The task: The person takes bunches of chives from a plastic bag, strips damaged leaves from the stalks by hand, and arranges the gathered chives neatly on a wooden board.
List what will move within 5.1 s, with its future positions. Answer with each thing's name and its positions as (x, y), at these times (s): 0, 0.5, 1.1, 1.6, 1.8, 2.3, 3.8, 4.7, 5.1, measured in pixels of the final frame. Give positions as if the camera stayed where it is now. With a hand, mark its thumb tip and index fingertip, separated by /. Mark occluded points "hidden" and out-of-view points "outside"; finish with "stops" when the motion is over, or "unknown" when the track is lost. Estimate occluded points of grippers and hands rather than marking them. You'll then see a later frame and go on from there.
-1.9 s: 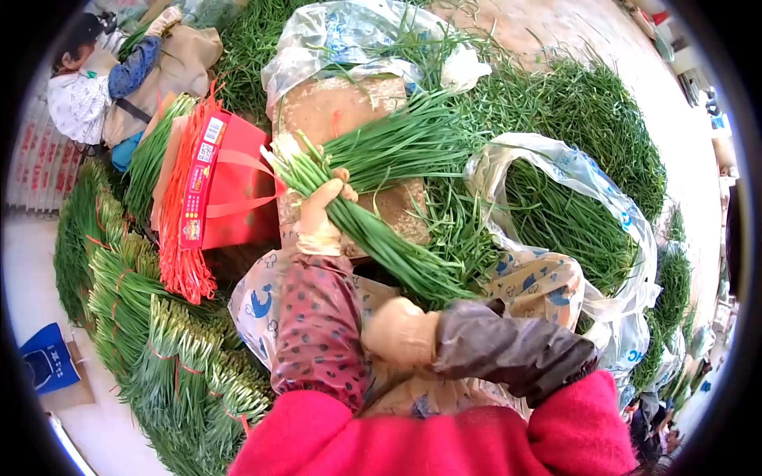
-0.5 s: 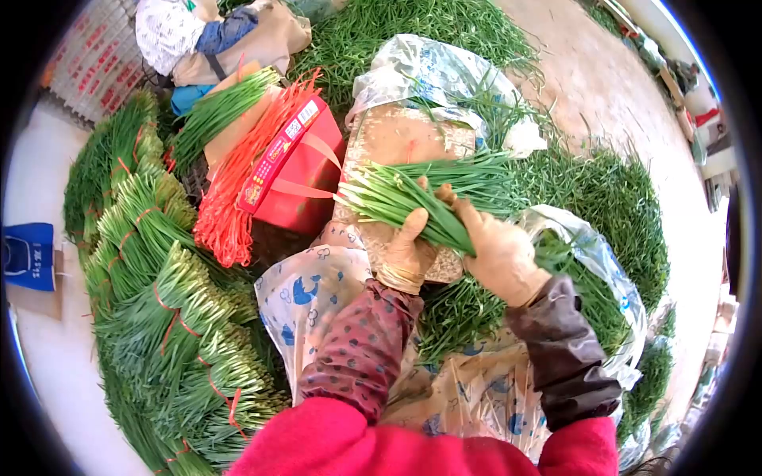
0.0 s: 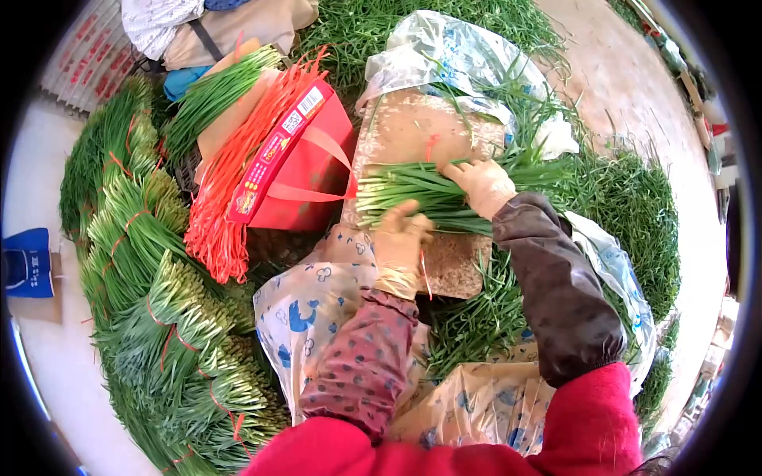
bunch of green chives: (443, 196) (449, 201) (472, 195) (482, 190) (475, 189) stops
bunch of green chives: hidden hidden hidden hidden hidden hidden (568, 300) (555, 292) (619, 334)
left hand: (423, 218)/(413, 202) (392, 168)/(386, 170) (440, 228)/(444, 154) (435, 215)/(442, 143) (487, 208)/(531, 162) (512, 309)/(527, 294) (569, 298)/(560, 279) (556, 304)/(550, 281) (515, 322)/(529, 288)
right hand: (470, 190)/(445, 166) (471, 192)/(444, 169) (477, 194)/(469, 171) (610, 299)/(609, 291) (573, 320)/(571, 311) (572, 309)/(573, 298) (567, 326)/(581, 298) (544, 311)/(559, 271) (617, 324)/(624, 317)

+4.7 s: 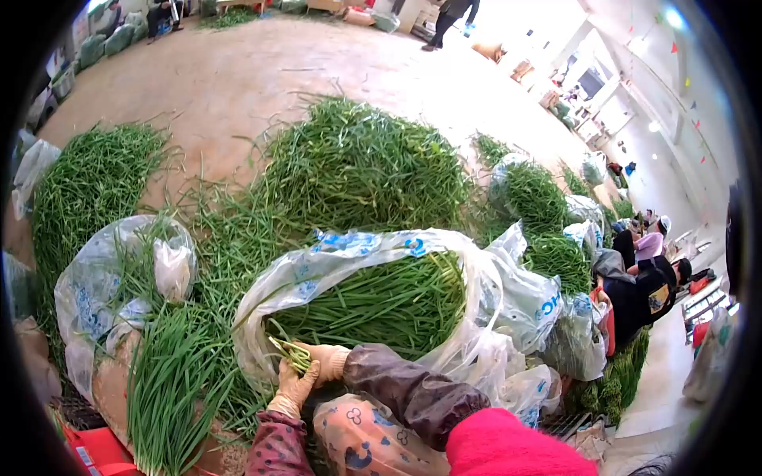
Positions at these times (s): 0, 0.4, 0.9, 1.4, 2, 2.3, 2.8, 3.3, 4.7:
bunch of green chives: (304, 359) (377, 326) (462, 255) outside outside outside outside outside hidden
left hand: (316, 365)/(297, 351) (314, 413)/(289, 380) (307, 431)/(281, 401) outside outside outside outside unknown
right hand: (308, 390)/(283, 345) (360, 327)/(361, 308) (509, 195)/(513, 181) outside (336, 463)/(313, 430) outside outside (245, 425)/(235, 429) outside

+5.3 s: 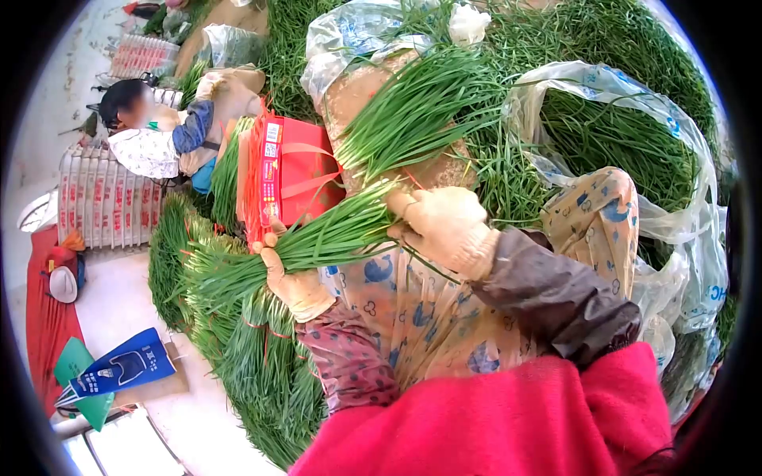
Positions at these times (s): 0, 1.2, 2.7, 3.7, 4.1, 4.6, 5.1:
bunch of green chives: (312, 242) (307, 287) (302, 266) (344, 277) (351, 281) stops
left hand: (261, 256)/(261, 245) (249, 299)/(260, 286) (250, 280)/(253, 269) (299, 256)/(306, 250) (310, 251)/(318, 246) stops
right hand: (409, 227)/(411, 211) (512, 240)/(518, 215) (513, 279)/(512, 268) (477, 248)/(459, 228) (446, 293)/(426, 284) (538, 226)/(539, 223) (405, 268)/(407, 254)

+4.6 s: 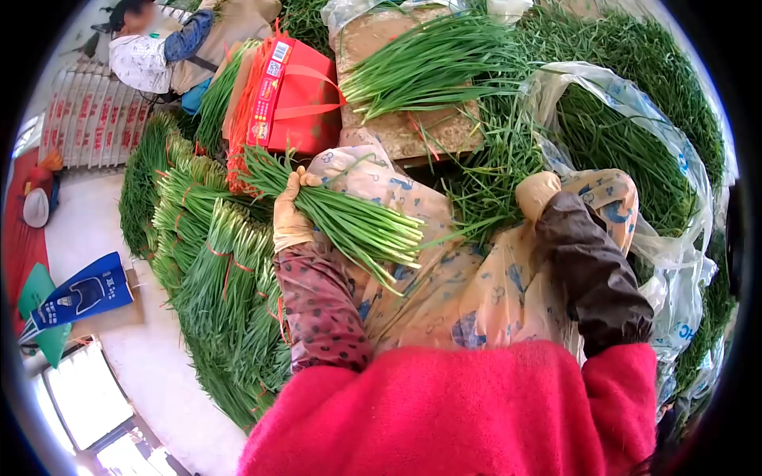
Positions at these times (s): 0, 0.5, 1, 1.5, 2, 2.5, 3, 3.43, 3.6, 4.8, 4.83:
bunch of green chives: (336, 214) (337, 213) (336, 207) (360, 213) (416, 245) (441, 250) (427, 254) (426, 248) (426, 249) stops
left hand: (290, 176)/(302, 170) (291, 171)/(300, 168) (287, 177)/(298, 172) (332, 240)/(322, 208) (337, 310)/(334, 180) (442, 291)/(447, 238) (435, 283)/(431, 243) (429, 268)/(423, 236) (435, 270)/(423, 237) (412, 242)/(421, 231) (412, 241)/(422, 230)
right hand: (532, 207)/(533, 204) (398, 207)/(401, 195) (483, 230)/(466, 186) (441, 160)/(421, 113) (465, 222)/(408, 133) (482, 179)/(462, 167) (552, 140)/(558, 119) (456, 224)/(460, 207) (468, 197)/(464, 185) (517, 156)/(494, 162) (511, 159)/(485, 164)

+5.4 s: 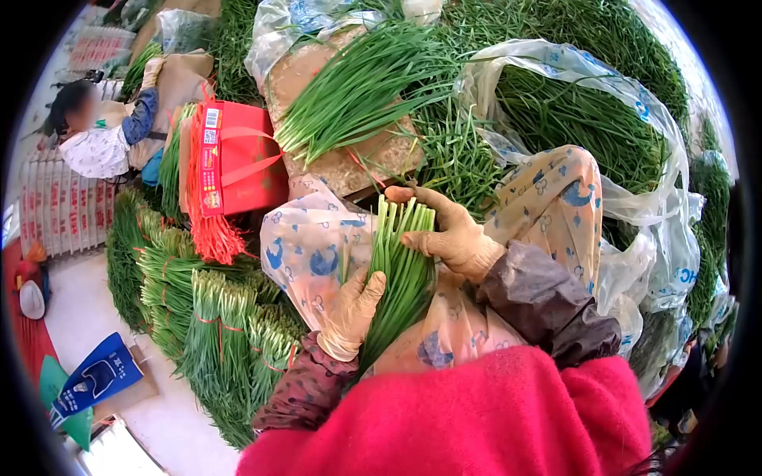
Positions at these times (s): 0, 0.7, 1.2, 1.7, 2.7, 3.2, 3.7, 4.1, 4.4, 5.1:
bunch of green chives: (396, 276) (397, 276) (399, 280) (397, 279) (400, 299) (406, 295) (403, 299) (400, 296) (414, 291) (529, 114)
left hand: (380, 276)/(387, 258) (385, 269)/(386, 248) (385, 269)/(377, 245) (378, 268)/(367, 246) (387, 266)/(385, 256) (388, 257)/(370, 242) (382, 246)/(372, 222) (377, 239)/(376, 216) (396, 255)/(400, 237) (366, 252)/(357, 188)
right hand: (402, 241)/(394, 194) (407, 219)/(400, 197) (415, 218)/(414, 206) (405, 216)/(408, 205) (403, 243)/(398, 211) (405, 238)/(404, 218) (404, 239)/(400, 219) (398, 235)/(393, 202) (419, 198)/(417, 190) unknown

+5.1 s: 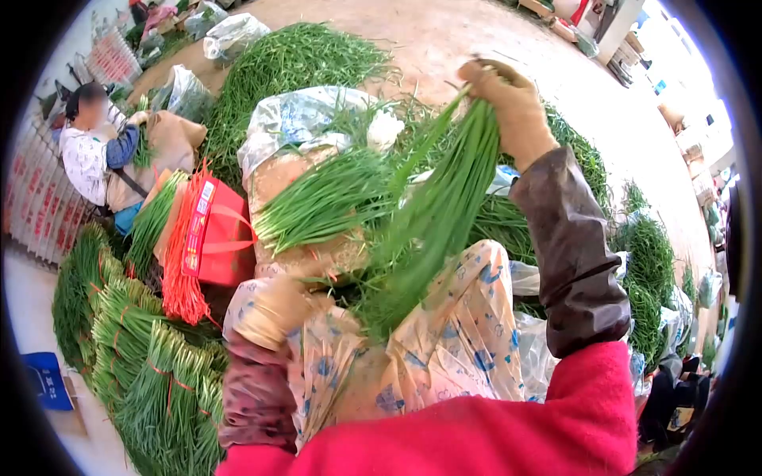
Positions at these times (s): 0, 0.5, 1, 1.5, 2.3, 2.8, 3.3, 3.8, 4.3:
bunch of green chives: (438, 208) (363, 306) (335, 284) (265, 228) (378, 198) (331, 169) (312, 198) (312, 207) (322, 199)
left hand: (332, 306)/(330, 261) (327, 294)/(355, 274) (328, 256)/(324, 240) (250, 195)/(235, 167) (340, 270)/(342, 268) (385, 332)/(384, 330) (347, 293)/(351, 287) (259, 208)/(263, 198) (251, 216)/(255, 217)
right hand: (465, 70)/(468, 69) (314, 245)/(312, 221) (330, 263)/(324, 221) (320, 251)/(317, 183) (362, 213)/(369, 200) (347, 179)/(333, 148) (307, 220)/(284, 189) unknown

